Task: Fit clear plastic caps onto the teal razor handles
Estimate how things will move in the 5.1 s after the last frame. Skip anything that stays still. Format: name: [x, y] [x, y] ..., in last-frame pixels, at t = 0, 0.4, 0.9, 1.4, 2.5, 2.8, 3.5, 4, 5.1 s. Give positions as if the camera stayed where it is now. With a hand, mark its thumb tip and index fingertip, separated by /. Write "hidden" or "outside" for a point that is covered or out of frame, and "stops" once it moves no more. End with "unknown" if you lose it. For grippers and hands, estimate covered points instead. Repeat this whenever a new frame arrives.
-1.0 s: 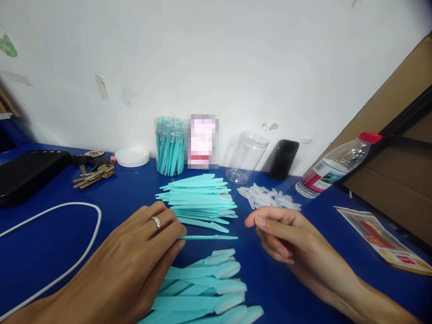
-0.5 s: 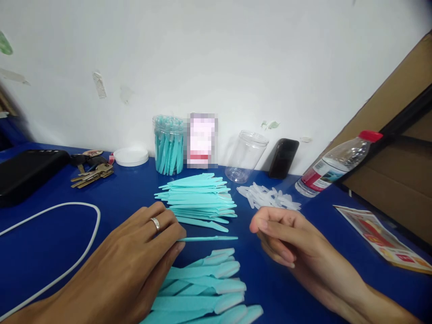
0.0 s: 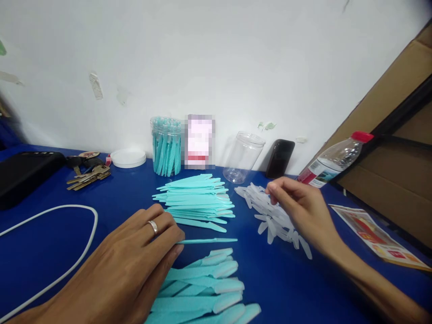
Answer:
teal razor handle: [197, 241] [197, 243] [197, 244] [198, 242] [197, 236] [199, 236] [203, 251] [201, 259] [199, 262]
clear plastic cap: hidden hidden [271, 199] [268, 203] [247, 227] [244, 231] [241, 244] [238, 252] [234, 255]
left hand: [177, 240]/[182, 257] [176, 245]/[182, 261] [173, 246]/[182, 260] [174, 244]/[179, 261] [176, 242]/[181, 253] [173, 247]/[181, 252] [175, 259]/[185, 266] [177, 261]/[187, 273] [176, 264]/[191, 273]
right hand: [267, 185]/[269, 199] [266, 186]/[262, 184] [260, 196]/[260, 199] [262, 200]/[261, 203] [244, 231]/[253, 229] [242, 236]/[252, 235] [239, 250]/[252, 251] [236, 257]/[247, 258] [234, 256]/[244, 262]

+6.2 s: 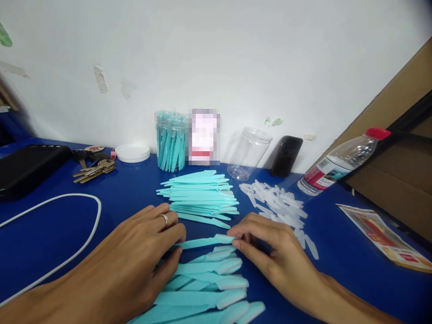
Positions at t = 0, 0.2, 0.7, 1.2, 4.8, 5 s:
teal razor handle: [196, 243] [196, 245] [196, 251] [204, 253] hidden hidden
clear plastic cap: [225, 238] [225, 241] [226, 250] [228, 252] hidden hidden
left hand: [180, 241]/[178, 253] [179, 244]/[181, 250] [184, 246]/[188, 251] unknown
right hand: [234, 239]/[228, 242] [235, 241]/[227, 245] [235, 243]/[228, 253] [234, 241]/[225, 254] [238, 245]/[252, 246] [238, 245]/[253, 247]

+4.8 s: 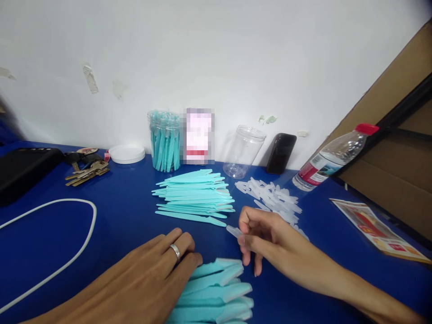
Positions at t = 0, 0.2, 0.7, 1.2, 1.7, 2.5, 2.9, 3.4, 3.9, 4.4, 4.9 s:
teal razor handle: [191, 217] [191, 217] [191, 217] [191, 217] [195, 218] [173, 234] [185, 243] [185, 244] [187, 246] [191, 254] [188, 262]
clear plastic cap: [236, 232] [236, 233] [236, 245] [235, 262] [239, 224] [242, 219] [236, 234] [234, 239] [237, 237] [220, 248] [208, 258]
right hand: [232, 242]/[246, 243] [233, 243]/[247, 244] [229, 253]/[251, 254] [228, 270]/[249, 267] [238, 227]/[248, 235] [236, 228]/[255, 230] [238, 238]/[239, 234] [234, 249]/[240, 240] [241, 242]/[245, 250] [237, 264]/[219, 265] [230, 313]/[205, 273]

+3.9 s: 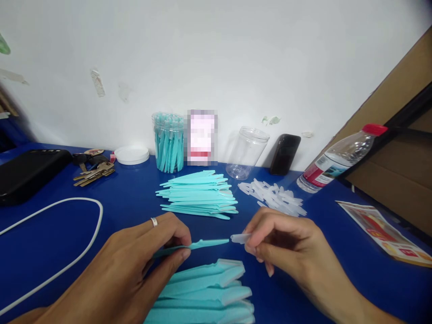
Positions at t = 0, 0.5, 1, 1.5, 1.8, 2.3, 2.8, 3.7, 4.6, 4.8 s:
teal razor handle: [191, 247] [196, 254] [192, 262] [190, 253] [201, 267] [197, 263] [196, 273] [194, 260] stops
clear plastic cap: [241, 238] [224, 249] [213, 259] [226, 247] [235, 259] [227, 256] [227, 266] [220, 250] stops
left hand: [186, 245]/[181, 256] [187, 254]/[188, 262] [182, 263]/[194, 272] [182, 251]/[187, 262] [182, 261]/[186, 278] [182, 262]/[181, 274] [178, 275]/[184, 287] [181, 256]/[198, 259] [183, 252]/[191, 258] [182, 255]/[187, 265]
right hand: [246, 243]/[249, 252] [242, 265]/[223, 266] [235, 314]/[209, 274] [240, 263]/[230, 261] [238, 261]/[238, 267] [233, 256]/[231, 264] [232, 266]/[230, 272] [232, 246]/[224, 249] stops

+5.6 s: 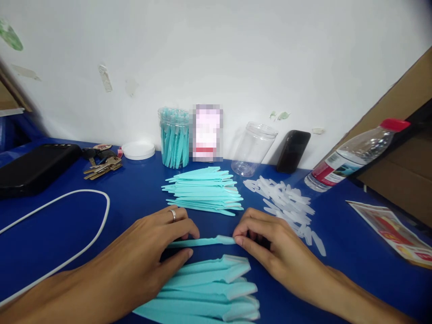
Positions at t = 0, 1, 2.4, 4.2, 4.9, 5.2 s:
teal razor handle: [199, 242] [201, 243] [199, 246] [198, 255] stops
clear plastic cap: [227, 239] [228, 241] [226, 244] [230, 248] stops
teal razor handle: [201, 209] [201, 209] [201, 209] hidden [200, 219] [201, 219]
clear plastic cap: hidden hidden hidden [280, 197] [258, 216] [253, 213]
right hand: [237, 235]/[236, 249] [237, 239]/[234, 245] [237, 241]/[235, 251] [278, 191]/[276, 197] [259, 209]/[267, 214] [258, 210]/[267, 219]

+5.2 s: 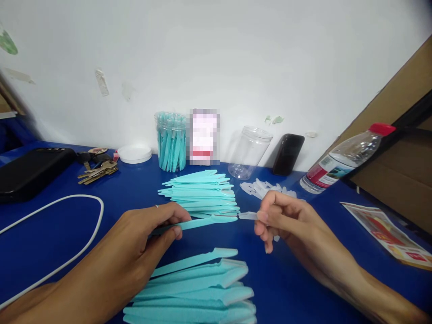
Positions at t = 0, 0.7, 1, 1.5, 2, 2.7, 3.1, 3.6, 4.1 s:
teal razor handle: [197, 223] [198, 224] [203, 230] [206, 241] [204, 256] [199, 257] [199, 259] stops
clear plastic cap: [249, 216] [246, 222] [239, 228] [241, 238] [232, 252] [226, 252] [227, 256] [230, 256] [230, 256]
teal razor handle: hidden hidden [196, 215] [196, 215] [196, 215] [196, 215] [196, 215] [196, 215] [205, 226]
left hand: [181, 227]/[184, 231] [185, 228]/[189, 229] [187, 236]/[193, 234] [187, 248]/[201, 238] [174, 273]/[202, 249] [185, 250]/[193, 260] [185, 251]/[193, 264] [188, 253]/[193, 268] [177, 235]/[200, 228]
right hand: [254, 214]/[263, 223] [245, 228]/[249, 224] [246, 227]/[238, 226] [245, 238]/[244, 239] [245, 250]/[241, 260] [232, 248]/[229, 257] [230, 248]/[224, 256] [244, 223]/[227, 220] [248, 228]/[221, 229]

